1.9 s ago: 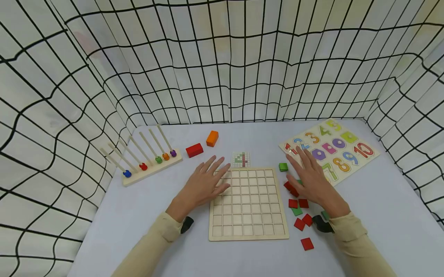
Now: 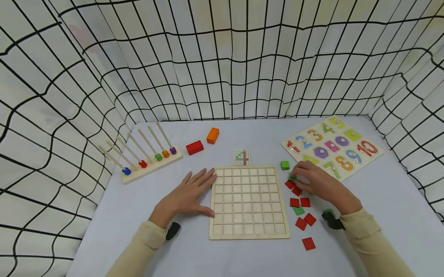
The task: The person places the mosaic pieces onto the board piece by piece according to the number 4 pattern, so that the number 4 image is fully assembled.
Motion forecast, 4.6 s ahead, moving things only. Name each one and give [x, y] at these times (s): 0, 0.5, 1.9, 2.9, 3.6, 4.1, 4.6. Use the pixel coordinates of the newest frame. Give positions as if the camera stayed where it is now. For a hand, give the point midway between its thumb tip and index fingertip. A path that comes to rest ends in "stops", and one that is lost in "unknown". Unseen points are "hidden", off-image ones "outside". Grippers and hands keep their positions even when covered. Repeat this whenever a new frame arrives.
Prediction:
green square mosaic tile: [292, 177] [279, 174] [252, 171] stops
right hand: [284, 181] [271, 176] [245, 174] [246, 174] [261, 176] [275, 178] [288, 182]

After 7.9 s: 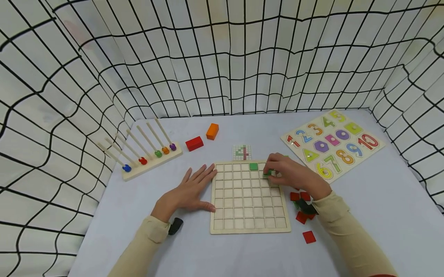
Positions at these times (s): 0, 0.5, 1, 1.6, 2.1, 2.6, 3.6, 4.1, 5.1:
green square mosaic tile: [267, 175] [258, 176] [248, 175] stops
lime green square mosaic tile: [285, 158] [285, 158] [285, 158] [285, 158] [285, 158] [285, 158] [285, 159] [282, 161] [251, 174]
right hand: [259, 177] [249, 178] [239, 176] [237, 178] [242, 176] [252, 172] [272, 162] [269, 164] [241, 175]

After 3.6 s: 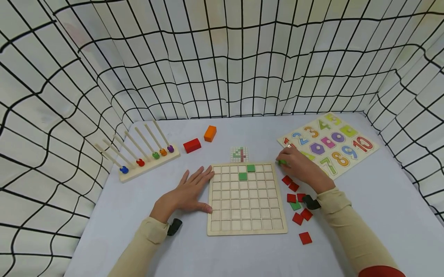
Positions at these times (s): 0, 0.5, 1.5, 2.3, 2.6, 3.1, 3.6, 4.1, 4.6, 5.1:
lime green square mosaic tile: [282, 161] [279, 163] [248, 175] [234, 185] stops
right hand: [269, 164] [266, 165] [238, 177] [225, 187] [224, 189] [225, 190] [227, 188] [240, 179] [256, 172] [270, 167]

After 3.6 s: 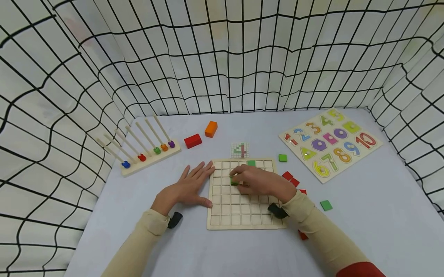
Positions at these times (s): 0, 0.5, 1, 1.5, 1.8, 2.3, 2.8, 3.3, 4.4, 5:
lime green square mosaic tile: [282, 158] [282, 158] [282, 158] [282, 158] [281, 160] [277, 163] [262, 172] [246, 180] [225, 189] [225, 189]
right hand: [227, 184] [240, 174] [256, 168] [270, 163] [271, 163] [267, 167] [253, 173] [238, 180] [217, 193] [220, 195]

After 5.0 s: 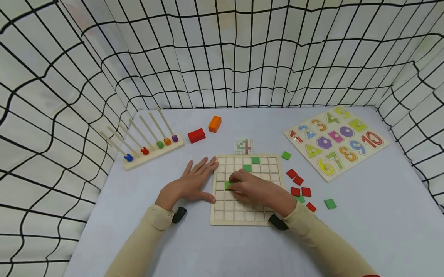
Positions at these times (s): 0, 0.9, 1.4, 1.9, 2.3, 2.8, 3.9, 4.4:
green square mosaic tile: [301, 199] hidden hidden hidden [302, 200] [301, 198] [258, 191] [240, 191]
right hand: [223, 191] [248, 188] [266, 188] [280, 192] [288, 204] [288, 202] [251, 195] [232, 195]

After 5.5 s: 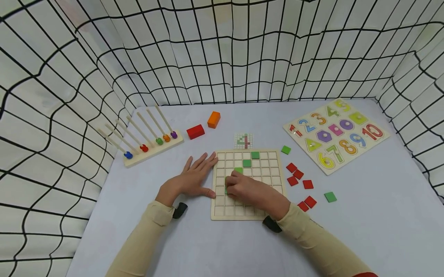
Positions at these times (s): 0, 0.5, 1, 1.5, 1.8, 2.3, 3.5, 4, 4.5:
lime green square mosaic tile: [286, 149] [286, 149] [286, 149] [286, 149] [286, 151] [287, 155] [273, 165] [260, 177] [244, 188]
right hand: [221, 195] [232, 189] [246, 181] [255, 174] [262, 164] [272, 156] [259, 167] [249, 180] [234, 190]

